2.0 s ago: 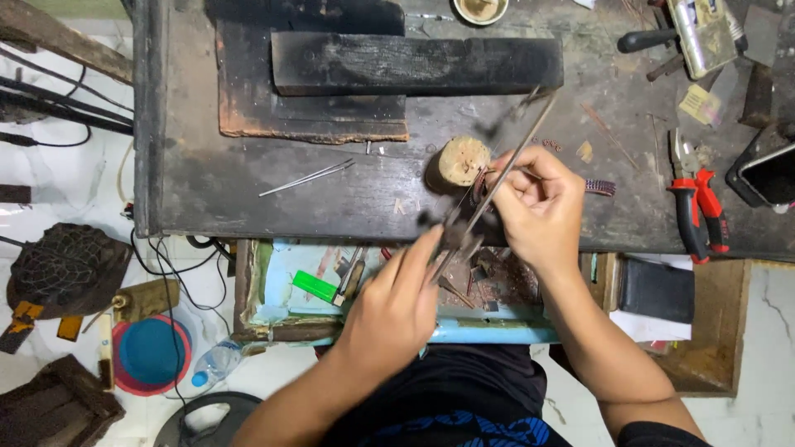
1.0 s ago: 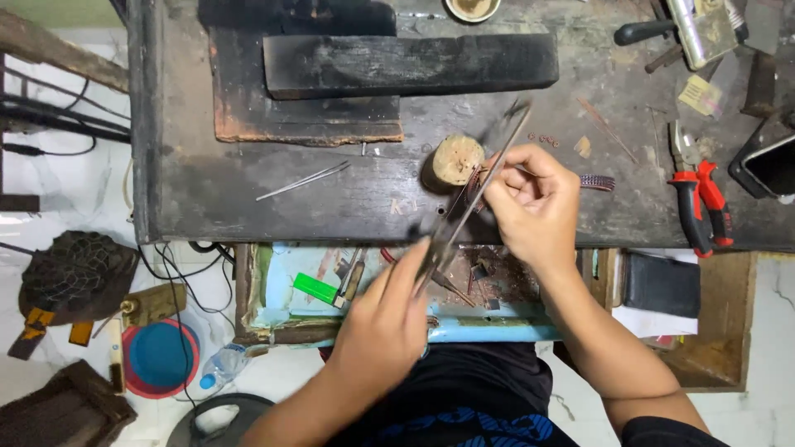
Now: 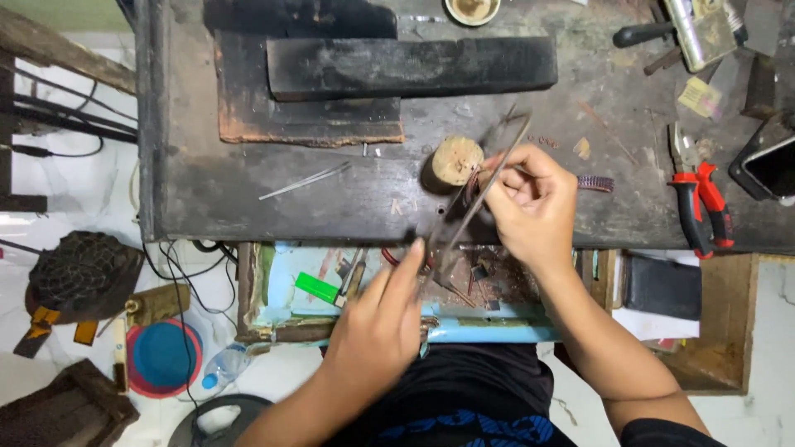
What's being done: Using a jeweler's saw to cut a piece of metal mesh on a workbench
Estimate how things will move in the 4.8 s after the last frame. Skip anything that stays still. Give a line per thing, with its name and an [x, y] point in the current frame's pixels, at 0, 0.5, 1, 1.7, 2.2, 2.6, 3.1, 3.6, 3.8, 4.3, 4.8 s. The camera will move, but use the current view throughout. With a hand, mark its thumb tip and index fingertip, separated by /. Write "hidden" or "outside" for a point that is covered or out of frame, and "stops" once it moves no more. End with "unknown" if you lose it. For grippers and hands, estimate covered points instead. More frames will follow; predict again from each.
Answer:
jeweler's saw: [452, 233] [468, 206] [445, 227] [450, 234] [468, 199] [449, 228] [444, 218] [353, 276] [368, 302] [432, 287] [391, 279]
curved copper mesh strip: [475, 186] [475, 186] [476, 187] [477, 187] [473, 192] [475, 194] [479, 188] [522, 203] [542, 232] [527, 254] [506, 280]
left hand: [409, 295]/[419, 248] [421, 272]/[426, 231] [414, 287]/[414, 246] [409, 305]/[413, 259] [428, 265]/[430, 225] [410, 293]/[414, 253] [410, 289]/[404, 252] [298, 341]/[315, 312] [326, 336]/[341, 318] [387, 289]/[385, 267] [338, 301]/[342, 289]
right hand: [482, 174]/[493, 175] [492, 182]/[491, 177] [490, 176]/[492, 176] [490, 181]/[489, 176] [488, 179]/[487, 180] [491, 179]/[487, 178] [494, 168]/[492, 171] [535, 177]/[531, 163] [551, 196]/[544, 186] [554, 222]/[548, 219] [523, 267]/[516, 258]

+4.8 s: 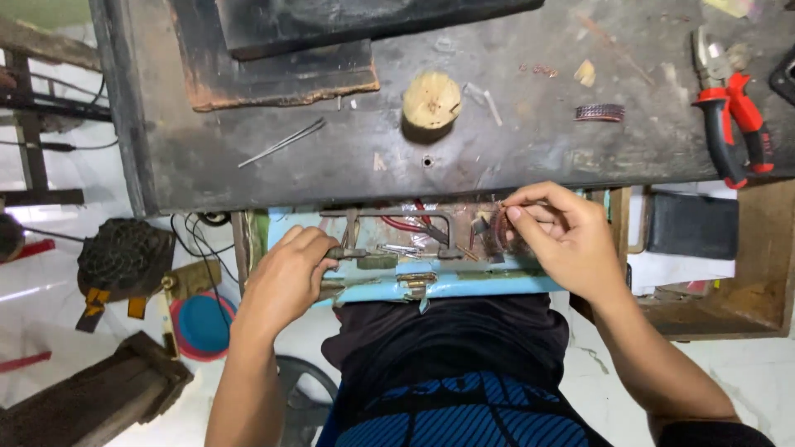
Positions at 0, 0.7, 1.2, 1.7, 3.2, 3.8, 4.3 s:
jeweler's saw: [379, 236] [319, 255] stops
curved copper mesh strip: [501, 227] [461, 240] [458, 236] [467, 237] [491, 193] [472, 157] [480, 164]
small olive-green block: [376, 262] [382, 263] [448, 239] [400, 231] hidden hidden hidden
left hand: [332, 262]/[336, 250] [375, 273]/[375, 259] [439, 240]/[457, 231] [403, 240]/[403, 225] [363, 276]/[346, 274] [415, 260]/[428, 240] [419, 244]/[429, 242]
right hand: [519, 212]/[511, 203] [476, 222]/[467, 214] [454, 222]/[447, 213] [484, 221]/[475, 215] [471, 199]/[477, 184] [458, 166]/[473, 152] [466, 172]/[482, 157]

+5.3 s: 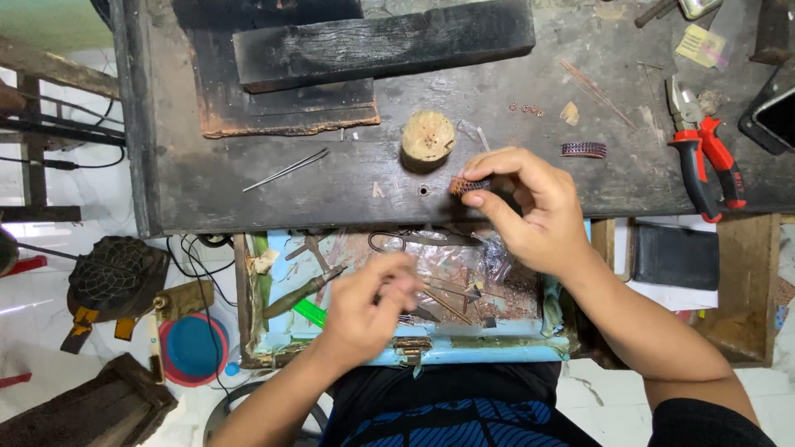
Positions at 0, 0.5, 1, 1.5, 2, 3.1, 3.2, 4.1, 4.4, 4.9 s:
curved copper mesh strip: [470, 185] [446, 149] stops
flat metal hand file: [395, 281] [397, 179] [409, 174] [437, 154] [436, 155] [439, 117] [432, 144] [436, 154] [450, 104] [437, 126]
left hand: [408, 281]/[417, 266] [386, 218]/[390, 188] [392, 232]/[397, 199] [415, 214]/[430, 177] [416, 217]/[429, 176] [418, 180]/[436, 137] [412, 216]/[426, 171] [416, 221]/[427, 179] [423, 174]/[441, 131] [419, 198]/[429, 156]
right hand: [464, 193]/[470, 182] [447, 148]/[456, 155] [451, 146]/[465, 158] [453, 143]/[463, 157] stops

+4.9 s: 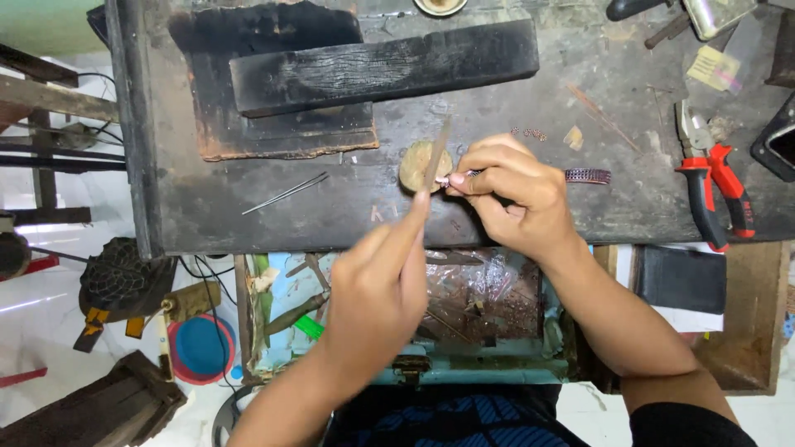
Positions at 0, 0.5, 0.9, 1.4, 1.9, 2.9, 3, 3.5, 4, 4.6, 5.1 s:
flat metal hand file: [434, 165] [435, 192] [436, 191] [443, 157] [440, 140] [444, 157] [439, 145] [406, 180] [425, 211] [415, 200] [417, 213]
left hand: [416, 236]/[425, 196] [418, 256]/[427, 216] [418, 254]/[430, 214] [422, 216]/[436, 179] [419, 205]/[433, 166] [423, 214]/[436, 178] [419, 209]/[430, 172] [393, 241]/[400, 212] [415, 257]/[425, 231] [404, 262]/[415, 230] [401, 277]/[408, 240]
right hand: [454, 178]/[458, 193] [456, 178]/[458, 192] [454, 179]/[459, 193] [452, 180]/[456, 192] [453, 179]/[460, 192] [452, 180]/[457, 193] [451, 179]/[458, 192] [450, 185]/[461, 184] [449, 187]/[459, 184] [444, 192]/[449, 201] [453, 181]/[461, 190]

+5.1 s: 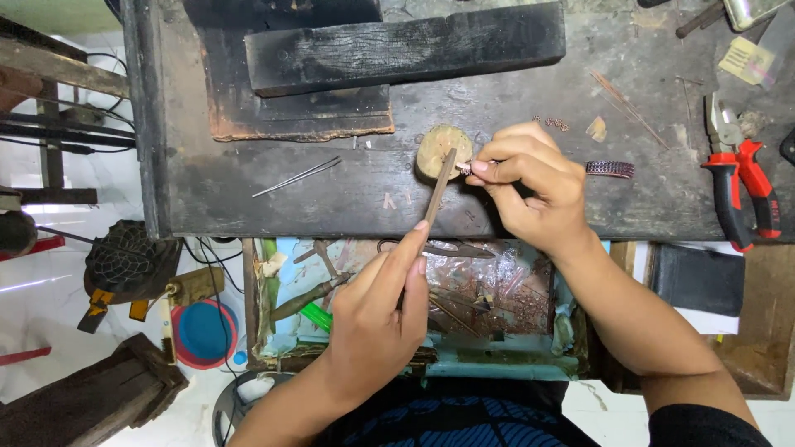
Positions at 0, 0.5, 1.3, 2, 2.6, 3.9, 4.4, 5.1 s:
flat metal hand file: [436, 199] [446, 155] [431, 174] [436, 198] [435, 196] [456, 140] [448, 184] [463, 122]
left hand: [417, 265]/[426, 226] [429, 224]/[435, 184] [415, 238]/[425, 207] [426, 247]/[433, 219] [423, 248]/[432, 224] [436, 198]/[451, 172] [431, 235]/[444, 215] [442, 184]/[452, 158]
right hand: [473, 167]/[481, 177] [471, 166]/[481, 177] [470, 173]/[475, 166] [464, 190]/[471, 179] [465, 191]/[471, 171] [469, 185]/[473, 192] [469, 187]/[474, 188] [471, 184]/[477, 181]

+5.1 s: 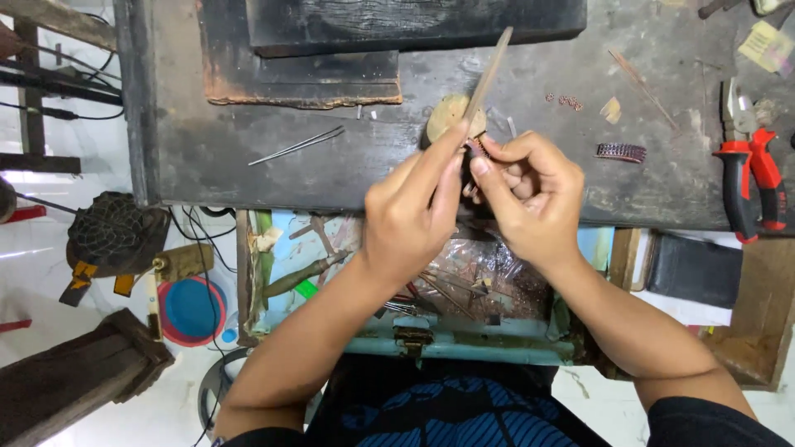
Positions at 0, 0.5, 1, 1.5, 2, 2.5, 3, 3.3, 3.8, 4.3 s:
curved copper mesh strip: [476, 149] [477, 150] [475, 153] [473, 152] [476, 149] [471, 152] [478, 154] [475, 153] [502, 180] [487, 208]
flat metal hand file: [482, 89] [462, 155] [471, 136] [474, 99] [465, 145] [450, 170] [415, 191] [409, 196] [424, 303] [369, 287]
left hand: [454, 157]/[468, 129] [441, 213]/[455, 188] [450, 190]/[460, 165] [450, 167]/[458, 137] [443, 206]/[457, 175] [435, 222]/[443, 200] [395, 233]/[407, 204] [392, 243]/[398, 206] [415, 315]/[428, 296] [371, 298]/[382, 279]
right hand: [481, 162]/[488, 159] [478, 162]/[485, 159] [476, 160]/[483, 157] [476, 162]/[485, 164] [478, 161]/[485, 149] [472, 161]/[481, 153] [474, 158]/[486, 139] [478, 154]/[483, 146] [492, 183]/[511, 172] [469, 226]/[493, 190]

